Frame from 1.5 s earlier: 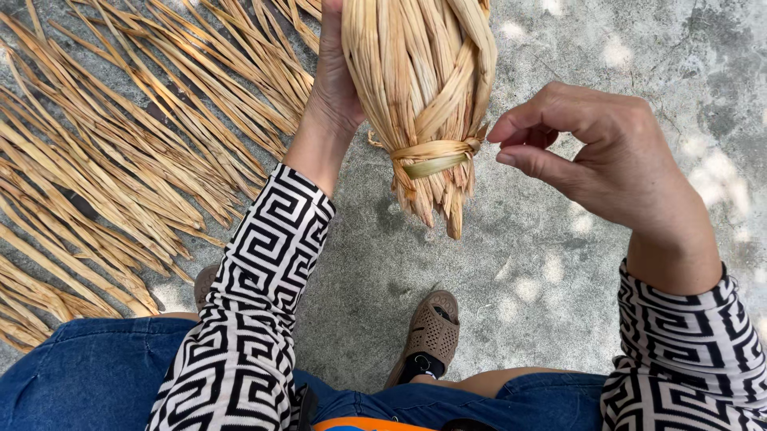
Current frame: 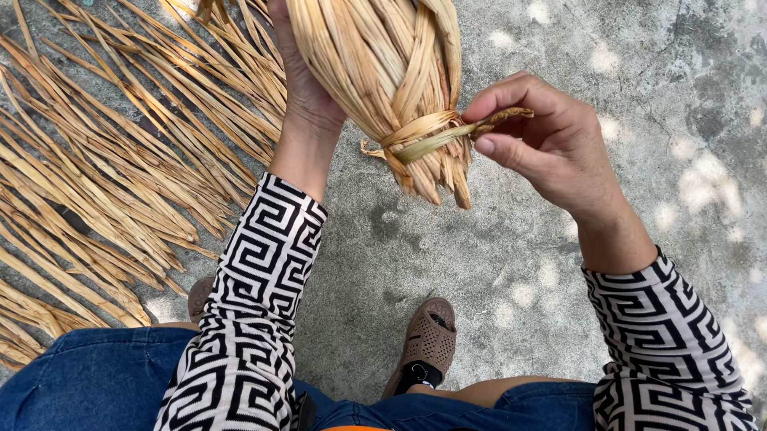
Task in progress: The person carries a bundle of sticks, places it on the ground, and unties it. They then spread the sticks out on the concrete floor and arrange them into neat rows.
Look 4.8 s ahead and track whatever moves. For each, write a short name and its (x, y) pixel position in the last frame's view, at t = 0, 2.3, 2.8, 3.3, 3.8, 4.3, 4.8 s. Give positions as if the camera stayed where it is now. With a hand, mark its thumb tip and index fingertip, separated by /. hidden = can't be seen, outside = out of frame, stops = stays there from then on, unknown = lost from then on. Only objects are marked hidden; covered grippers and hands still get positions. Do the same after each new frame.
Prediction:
tied bundle of dried stalks: (378, 54) (526, 174) (495, 198) stops
greenish dried stalk strip: (455, 133) hidden (524, 87) (406, 122) (374, 216) (359, 210) (412, 138)
tan dried stalk strip: (372, 151) (372, 151) (372, 151) (372, 151) (374, 149) (334, 142) (379, 98)
left hand: (281, 24)/(352, 0) (500, 225)/(494, 190) (511, 147)/(510, 81) (327, 167)/(330, 182) (320, 203)/(313, 193) (349, 150)/(345, 141) (322, 155)/(331, 155)

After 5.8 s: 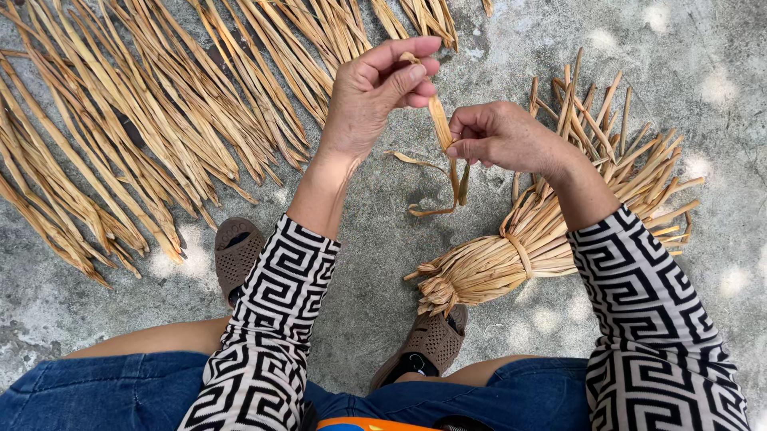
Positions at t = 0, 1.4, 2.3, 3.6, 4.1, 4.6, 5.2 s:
tied bundle of dried stalks: (551, 221) (551, 221) (551, 221) (551, 221) (551, 221) (552, 252) (572, 186)
greenish dried stalk strip: (463, 186) (492, 98) (535, 91) hidden hidden hidden hidden
tan dried stalk strip: (439, 120) (509, 76) (524, 80) (274, 64) hidden hidden (261, 60)
left hand: (420, 67)/(430, 41) (491, 119)/(500, 82) (491, 130)/(491, 158) (209, 44)/(195, 39) unknown
right hand: (447, 152)/(457, 155) (531, 35)/(525, 38) (592, 8)/(547, 42) (336, 121)/(346, 102) (490, 181)/(490, 174) (516, 297)/(532, 310) (528, 236)/(544, 231)

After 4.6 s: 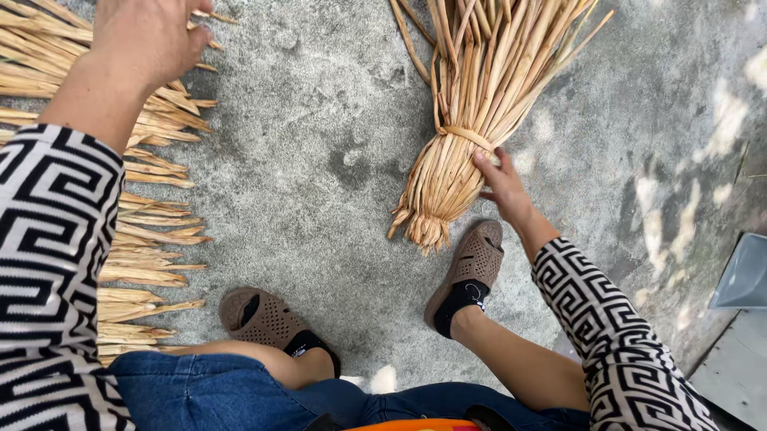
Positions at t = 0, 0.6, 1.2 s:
tied bundle of dried stalks: (482, 90) (469, 29) (324, 10)
left hand: (207, 37)/(191, 10) (359, 133)/(350, 78) outside
right hand: (478, 156)/(496, 149) (457, 112)/(466, 86) (398, 173)/(394, 141)

